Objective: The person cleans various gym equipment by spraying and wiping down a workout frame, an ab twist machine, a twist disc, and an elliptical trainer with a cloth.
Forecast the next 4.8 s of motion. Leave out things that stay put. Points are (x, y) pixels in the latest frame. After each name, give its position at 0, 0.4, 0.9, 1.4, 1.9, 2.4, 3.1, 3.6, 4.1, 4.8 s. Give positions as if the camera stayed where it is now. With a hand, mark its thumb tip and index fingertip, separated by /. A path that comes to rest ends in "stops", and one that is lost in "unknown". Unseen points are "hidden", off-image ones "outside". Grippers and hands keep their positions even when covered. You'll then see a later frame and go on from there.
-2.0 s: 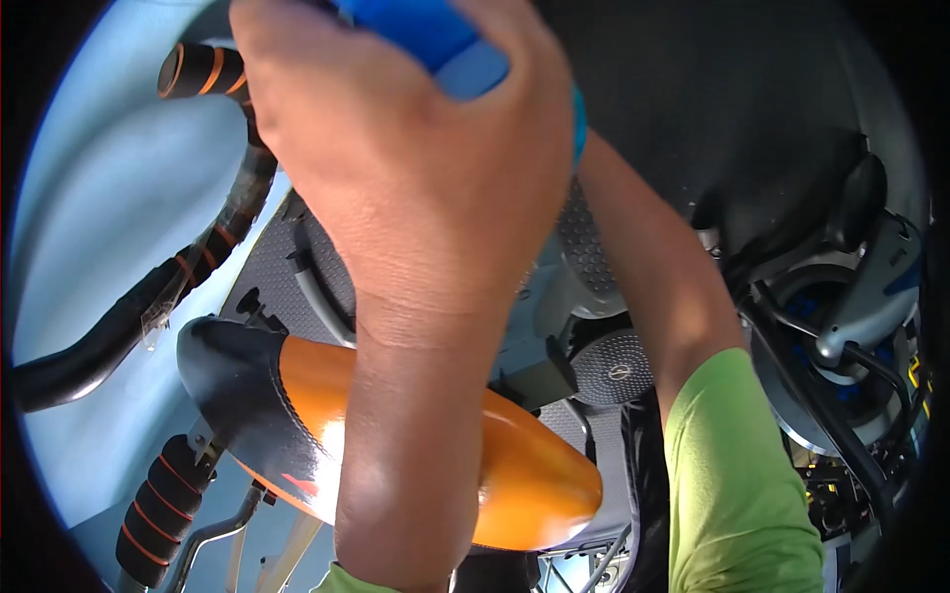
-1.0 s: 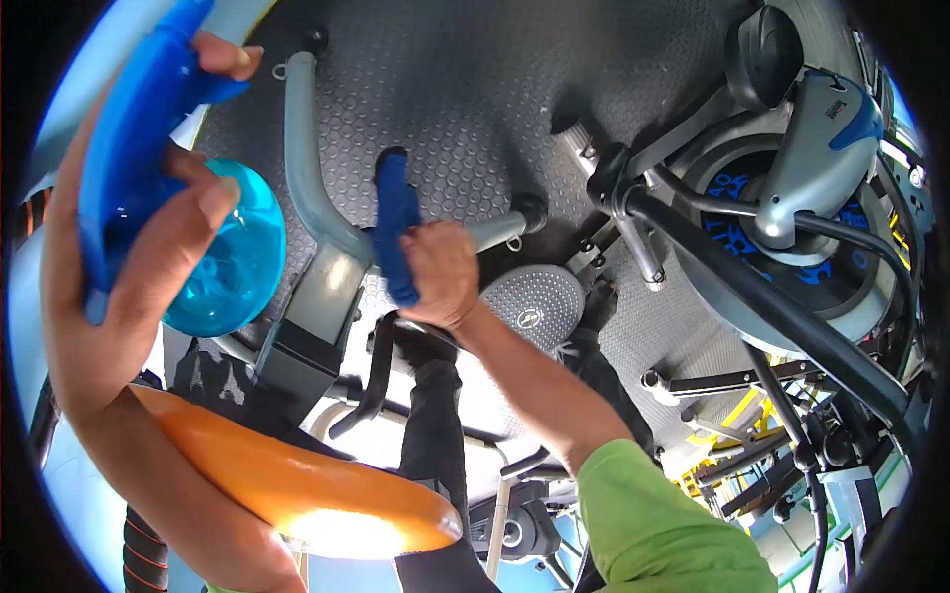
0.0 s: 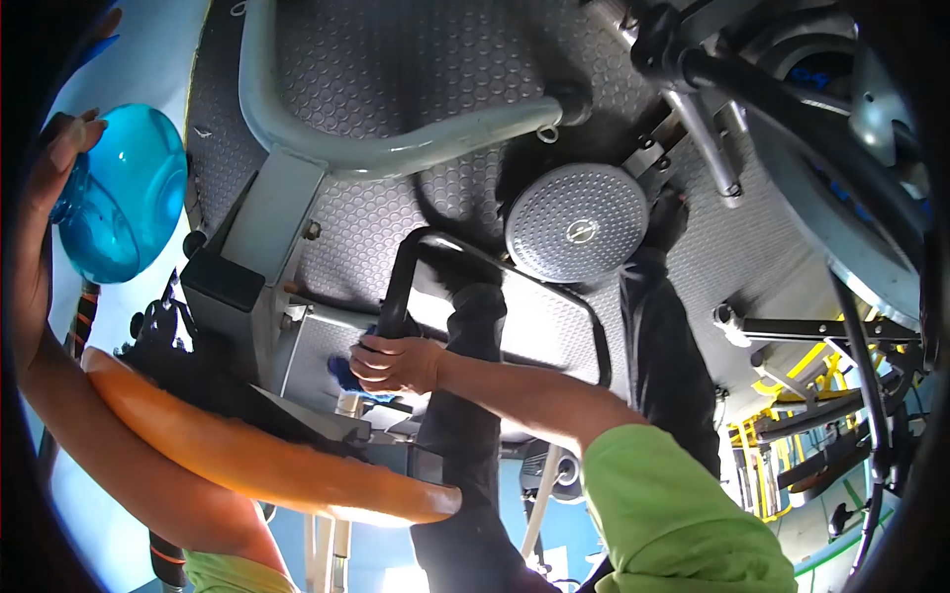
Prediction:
blue spray bottle: (104, 185) (106, 184) hidden outside (528, 530) (530, 458) (528, 460) (534, 457) (531, 456) (540, 453)
blue cleaning cloth: (353, 377) (433, 228) (402, 339) (583, 320) (486, 421) (401, 281) (369, 321) (377, 311) (478, 375) (427, 247)
right hand: (379, 383)/(361, 374) (443, 245)/(438, 226) (430, 360)/(399, 327) (590, 340)/(576, 308) (492, 425)/(475, 417) (400, 298)/(391, 271) (330, 351)/(336, 310) (408, 323)/(387, 325) (476, 404)/(455, 407) (411, 260)/(418, 230)

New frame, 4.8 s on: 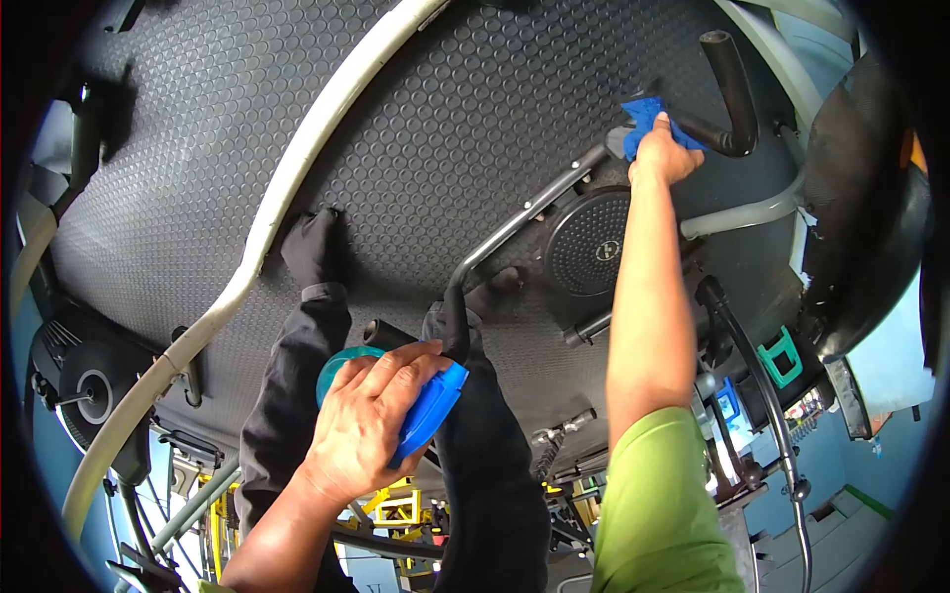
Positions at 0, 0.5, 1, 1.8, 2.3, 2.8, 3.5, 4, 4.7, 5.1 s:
blue spray bottle: (389, 397) (384, 395) (379, 394) (335, 388) (284, 372) (323, 388) (542, 375) (570, 285) (499, 165) (499, 165)
blue cleaning cloth: (653, 129) (687, 107) (565, 181) (437, 321) (418, 324) (493, 398) (644, 282) (625, 237) (653, 229) (631, 277)
left hand: (416, 430)/(434, 358) (409, 423)/(430, 350) (408, 430)/(423, 354) (371, 407)/(375, 342) (270, 340)/(233, 305) (298, 355)/(253, 319) (567, 362)/(577, 322) (573, 281)/(578, 237) (428, 199)/(425, 120) (564, 252)/(626, 220)
right hand: (670, 123)/(685, 143) (683, 145)/(708, 115) (581, 185)/(591, 180) (455, 335)/(448, 318) (354, 340)/(387, 316) (495, 451)/(495, 392) (652, 284)/(649, 271) (585, 242)/(614, 224) (633, 239)/(653, 221) (605, 284)/(630, 271)

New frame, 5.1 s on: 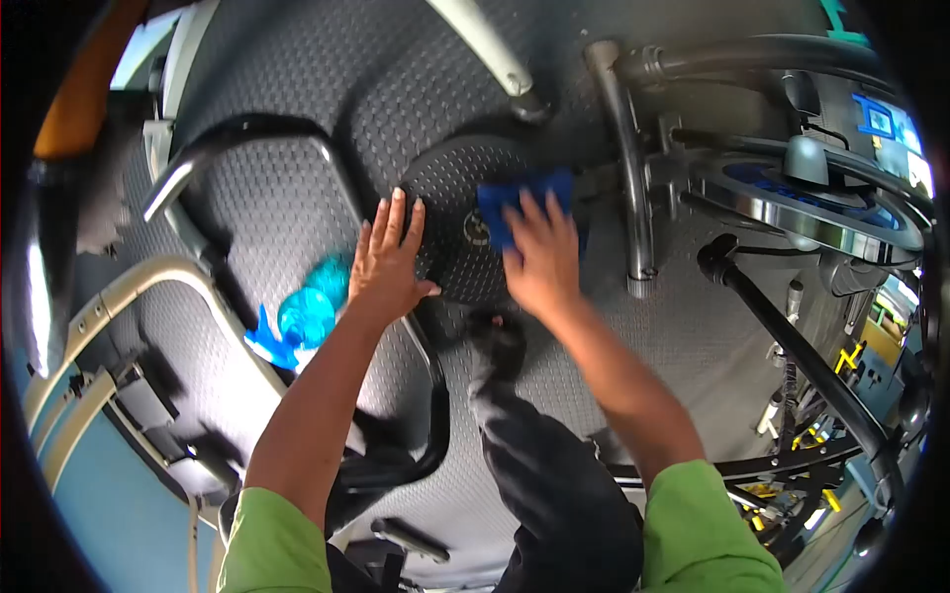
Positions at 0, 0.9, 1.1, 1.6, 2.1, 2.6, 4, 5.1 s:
blue cleaning cloth: (525, 211) (539, 229) (504, 254) (496, 267) (558, 216) (552, 241) (512, 267) (481, 247)
left hand: (432, 289)/(420, 204) (474, 335)/(469, 272) (440, 297)/(434, 228) (434, 291)/(455, 202) (447, 327)/(461, 245) (468, 329)/(490, 268) (442, 312)/(475, 268) (434, 280)/(439, 204)
right hand: (514, 252)/(509, 211) (507, 273)/(518, 234) (489, 302)/(491, 267) (478, 308)/(480, 273) (520, 257)/(530, 228) (520, 278)/(538, 248) (475, 313)/(495, 282) (481, 283)/(493, 251)

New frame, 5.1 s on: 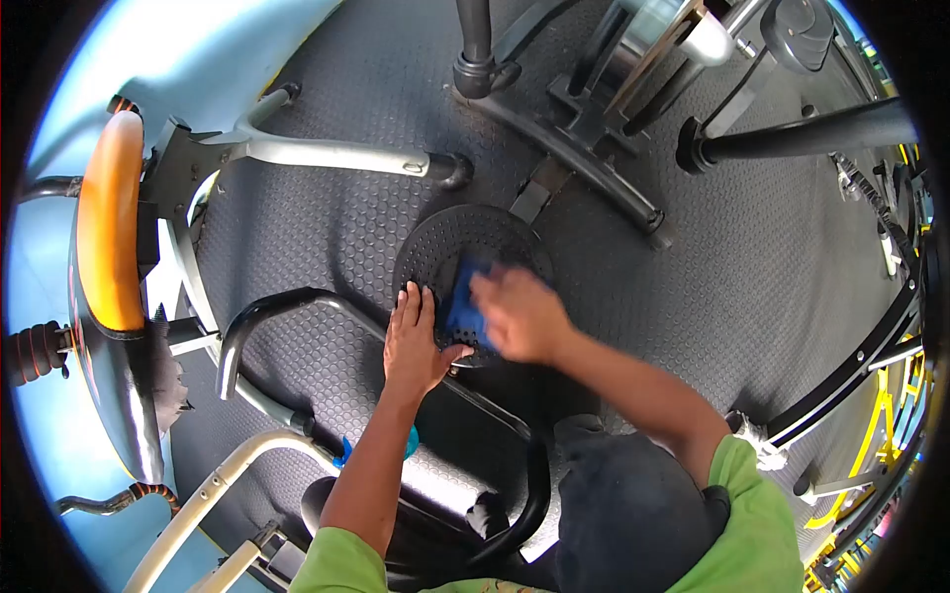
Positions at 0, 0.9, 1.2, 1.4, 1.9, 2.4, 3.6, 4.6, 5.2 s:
blue spray bottle: (398, 443) (398, 443) (398, 443) (398, 443) (398, 443) (338, 435) (202, 475) (214, 522) (209, 575)
blue cleaning cloth: (473, 302) (508, 208) (518, 215) (583, 298) (590, 159) (539, 130) (593, 140) (572, 152) (621, 205)
left hand: (463, 352)/(425, 291) (469, 353)/(432, 287) (470, 354)/(433, 287) (482, 372)/(431, 307) (454, 469)/(420, 470) (388, 431)/(356, 440) (326, 474)/(301, 457) (353, 477)/(324, 457) (357, 499)/(314, 471)
right hand: (494, 331)/(485, 299) (516, 237)/(522, 212) (518, 227)/(524, 206) (574, 272)/(575, 266) (591, 189)/(588, 156) (538, 152)/(527, 121) (584, 160)/(582, 141) (574, 168)/(570, 138) (618, 211)/(633, 184)

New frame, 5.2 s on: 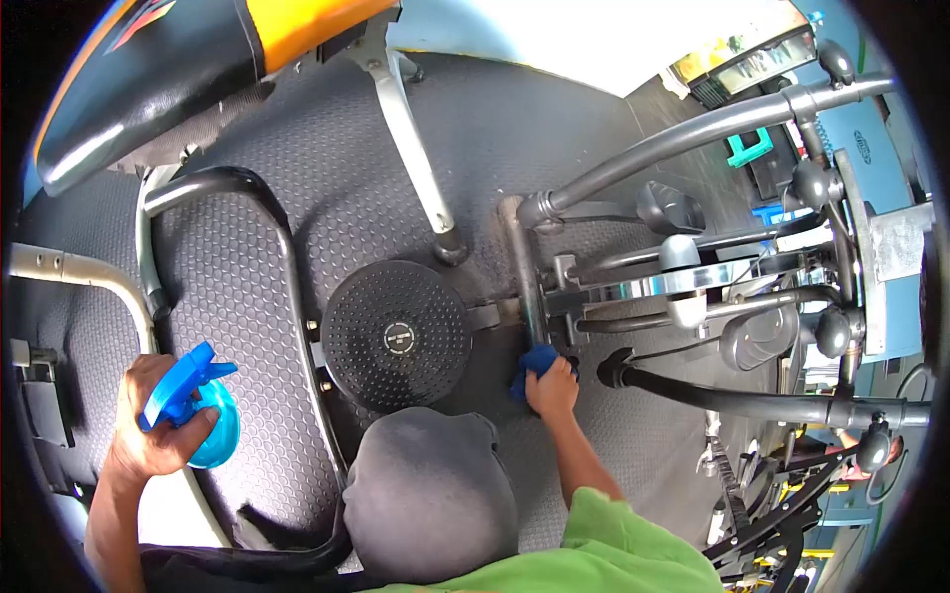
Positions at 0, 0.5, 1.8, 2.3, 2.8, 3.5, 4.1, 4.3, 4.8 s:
blue spray bottle: (199, 412) (332, 417) (482, 367) (543, 346) (540, 332) (545, 366) (429, 444) (456, 410) (486, 333)
blue cleaning cloth: (537, 369) (533, 367) (597, 324) (564, 341) (572, 340) (623, 329) (515, 287) (623, 203) (707, 135)
left hand: (205, 426)/(199, 366) (279, 408)/(270, 380) (457, 374)/(452, 353) (500, 356)/(485, 344) (494, 347)/(473, 345) (480, 345)/(466, 342) (426, 393)/(425, 371) (420, 375)/(421, 353) (387, 343)/(390, 320)
right hand: (532, 372)/(556, 362) (537, 364)/(554, 357) (586, 339)/(617, 320) (546, 350)/(565, 336) (579, 345)/(605, 335) (620, 331)/(628, 330) (568, 254)/(582, 241) (631, 211)/(647, 213) (688, 106)/(724, 154)

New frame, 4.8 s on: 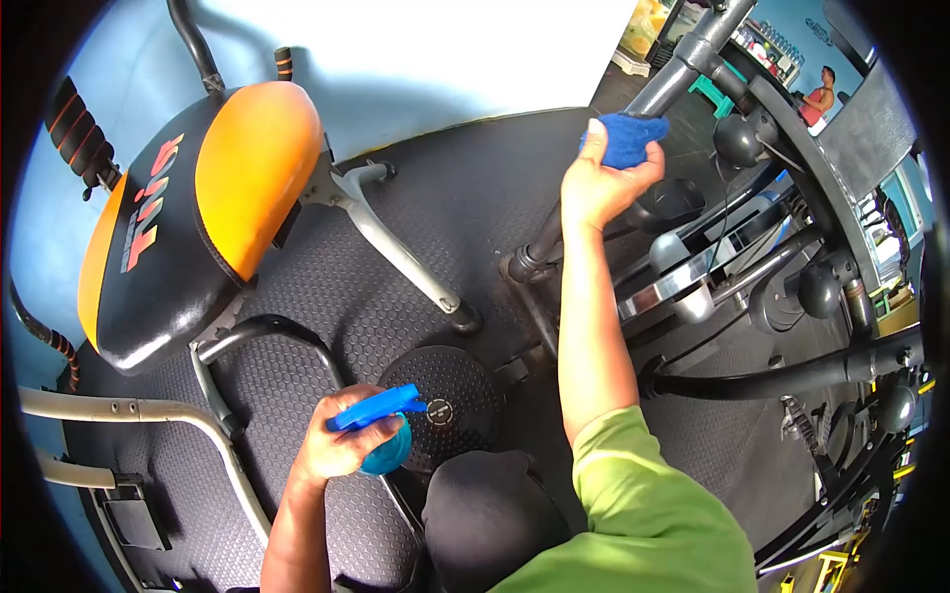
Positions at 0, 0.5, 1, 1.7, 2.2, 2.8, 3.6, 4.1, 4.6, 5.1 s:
blue spray bottle: (380, 431) (372, 442) (377, 431) (410, 447) (416, 453) (408, 463) (295, 492) (194, 547) hidden hidden
blue cleaning cloth: (626, 139) (607, 101) (567, 202) (783, 380) (764, 405) (680, 387) (339, 399) (251, 453) hidden hidden
left hand: (398, 428)/(398, 410) (393, 441)/(393, 420) (396, 430)/(395, 411) (411, 435)/(406, 417) (426, 444)/(420, 426) (420, 452)/(417, 431) (308, 493)/(307, 440) (206, 544)/(203, 496) unknown
right hand: (594, 123)/(653, 146) (614, 78)/(666, 105) (540, 199)/(600, 192) (778, 380)/(817, 382) (804, 392)/(791, 366) (660, 372)/(688, 371) (350, 440)/(327, 370) (260, 392)/(267, 426) unknown

